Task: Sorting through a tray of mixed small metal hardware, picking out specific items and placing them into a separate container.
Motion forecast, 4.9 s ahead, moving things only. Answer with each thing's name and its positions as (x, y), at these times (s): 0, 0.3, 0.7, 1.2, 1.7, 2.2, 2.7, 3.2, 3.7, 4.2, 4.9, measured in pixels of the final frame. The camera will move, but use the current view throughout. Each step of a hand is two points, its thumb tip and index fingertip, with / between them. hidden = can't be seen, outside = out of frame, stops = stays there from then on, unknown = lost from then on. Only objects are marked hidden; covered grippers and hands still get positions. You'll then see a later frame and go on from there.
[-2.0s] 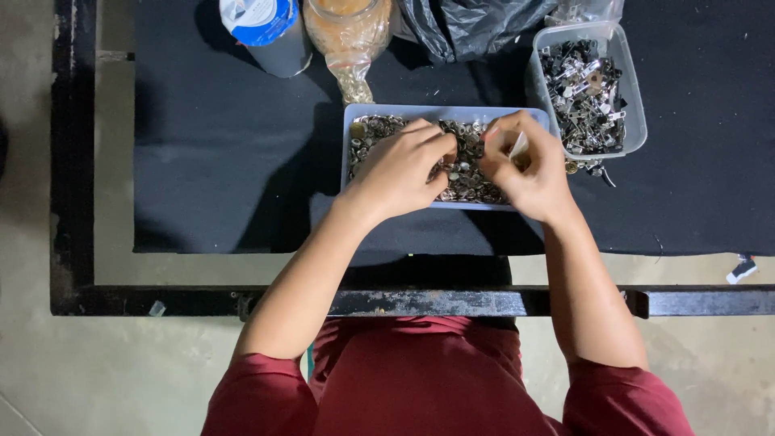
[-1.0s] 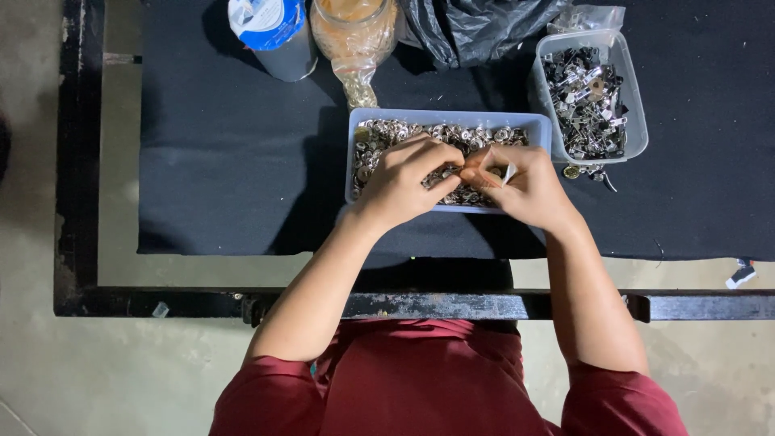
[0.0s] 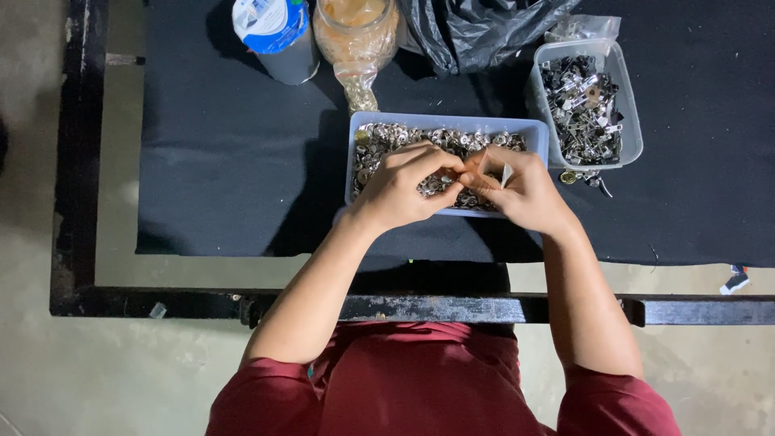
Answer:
small clear zip bag: (504, 176) (508, 173) (507, 172) (524, 165) (605, 150) (537, 159) (485, 168) (490, 169) (498, 141) (496, 137) (475, 151)
left hand: (463, 182)/(468, 170) (463, 182)/(466, 171) (463, 183)/(463, 171) (450, 180)/(450, 174) (498, 185)/(493, 186) (478, 185)/(482, 180) (445, 182)/(436, 179) (455, 174)/(459, 175) (437, 171)/(448, 163) (440, 161)/(448, 162) (459, 152)/(463, 136)
right hand: (457, 174)/(473, 187) (459, 174)/(469, 181) (460, 178)/(467, 182) (478, 155)/(492, 173) (579, 149)/(625, 125) (507, 161)/(511, 148) (458, 192)/(471, 151) (468, 176)/(476, 177) (499, 161)/(487, 126) (479, 160)/(481, 131) (458, 174)/(473, 155)

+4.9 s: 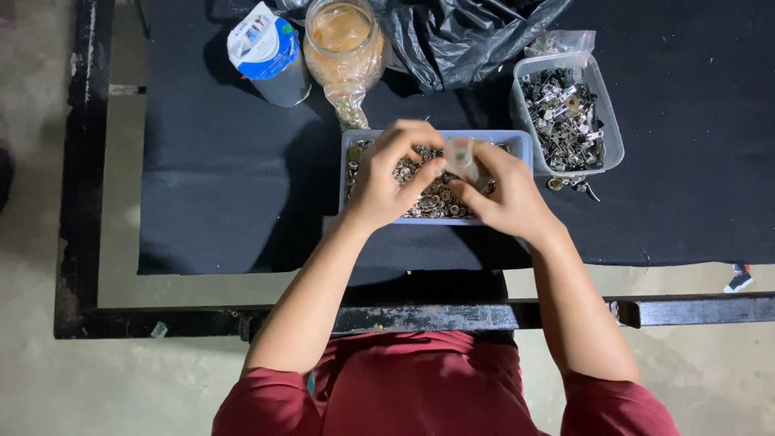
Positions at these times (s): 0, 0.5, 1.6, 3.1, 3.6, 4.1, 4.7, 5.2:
small clear zip bag: (461, 161) (395, 157) (377, 152) (398, 165) (412, 180) (417, 187) (419, 188) (415, 182)
left hand: (443, 163)/(446, 147) (397, 137)/(405, 118) (414, 163)/(397, 142) (420, 175)/(413, 155) (427, 188)/(427, 169) (430, 198)/(422, 184) (430, 199)/(426, 182) (430, 191)/(426, 176)
right hand: (446, 184)/(459, 165) (471, 225)/(466, 167) (410, 179)/(408, 175) (456, 171)/(451, 167) (450, 169)/(451, 169) (436, 178)/(439, 182) (445, 178)/(446, 174) (443, 191)/(451, 164)

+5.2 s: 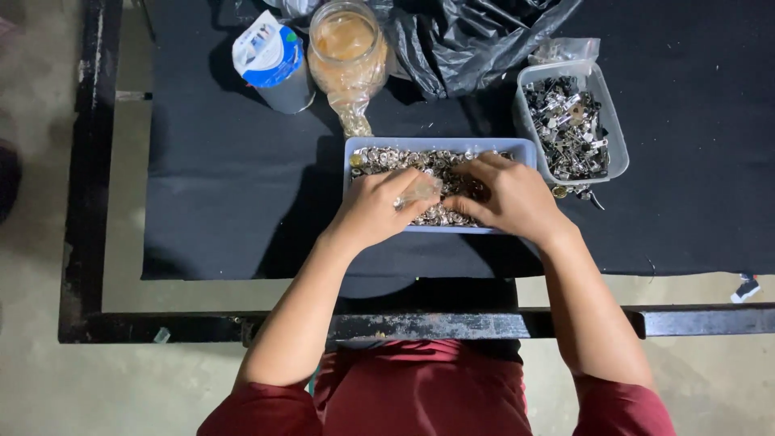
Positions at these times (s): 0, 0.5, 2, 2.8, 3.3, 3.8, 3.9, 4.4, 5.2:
small clear zip bag: (418, 191) (416, 191) (599, 142) (498, 160) (504, 146) (490, 155) (489, 155) (486, 156) (477, 163)
left hand: (433, 201)/(430, 185) (430, 202)/(426, 183) (488, 207)/(481, 197) (457, 184)/(455, 178) (446, 191)/(453, 184) (442, 168)/(448, 164) (442, 167)/(445, 166) (444, 170)/(449, 162) (448, 174)/(451, 169)
right hand: (447, 201)/(454, 174) (458, 199)/(457, 183) (578, 148)/(587, 133) (484, 171)/(485, 154) (491, 155)/(493, 144) (481, 165)/(480, 153) (480, 165)/(480, 155) (477, 169)/(476, 154) (471, 173)/(471, 163)

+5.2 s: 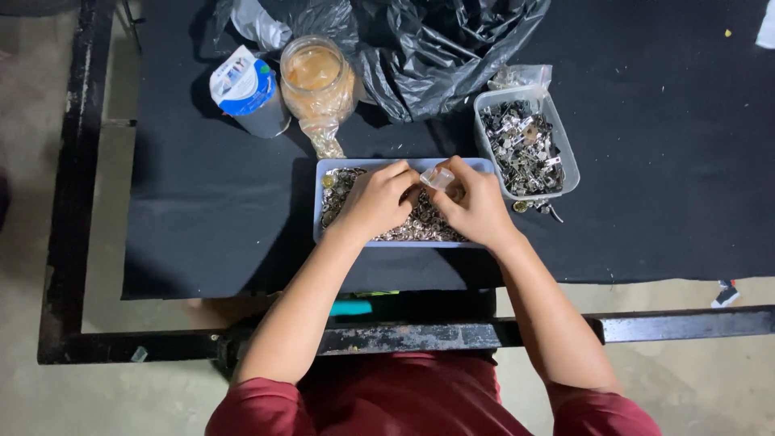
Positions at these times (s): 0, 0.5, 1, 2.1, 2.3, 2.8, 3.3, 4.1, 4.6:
small clear zip bag: (440, 180) (438, 180) (439, 198) (448, 185) (445, 184) (443, 183) (448, 189) (444, 166) (443, 180)
left hand: (415, 191)/(418, 186) (411, 191)/(415, 186) (413, 192)/(412, 190) (417, 190)/(416, 191) (414, 189)/(413, 188) (417, 184)/(419, 182) (441, 221)/(434, 230) (417, 260)/(388, 265) (425, 199)/(411, 189)
right hand: (435, 190)/(434, 180) (434, 193)/(432, 179) (432, 215)/(435, 196) (433, 195)/(454, 196) (431, 195)/(451, 193) (426, 196)/(428, 195) (429, 200)/(430, 189) (433, 168)/(427, 164) (428, 186)/(427, 174)

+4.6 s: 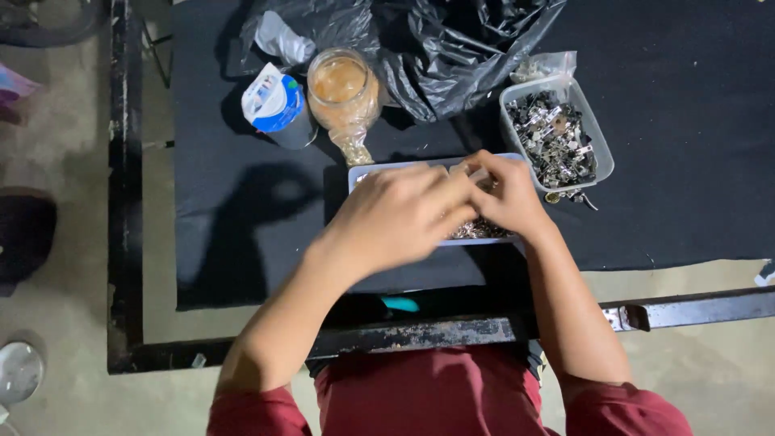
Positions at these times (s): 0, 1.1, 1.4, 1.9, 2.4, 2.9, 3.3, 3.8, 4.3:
small clear zip bag: (477, 177) (463, 174) (462, 165) (453, 181) (454, 186) (449, 182) (411, 182) stops
left hand: (473, 203)/(457, 194) (445, 185)/(446, 183) (445, 174)/(444, 179) (440, 178)/(430, 194) (448, 183)/(426, 191) (442, 199)/(461, 156) (426, 191)/(426, 173) (429, 195)/(423, 184) (427, 190)/(415, 185)
right hand: (462, 184)/(460, 173) (455, 175)/(453, 174) (449, 174)/(453, 164) (446, 196)/(448, 179) (443, 197)/(449, 186) (433, 197)/(439, 177) (434, 209)/(441, 174) (444, 206)/(440, 194) (450, 192)/(446, 188)

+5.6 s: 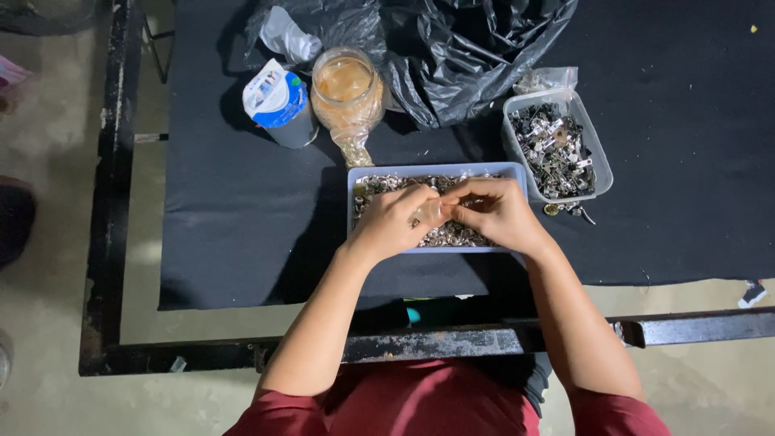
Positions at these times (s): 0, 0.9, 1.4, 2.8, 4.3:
small clear zip bag: (426, 214) (425, 208) (431, 204) (419, 187) (424, 200)
left hand: (441, 217)/(441, 205) (439, 215)/(438, 200) (440, 213)/(437, 201) (431, 197)/(425, 186) (436, 205)/(435, 189)

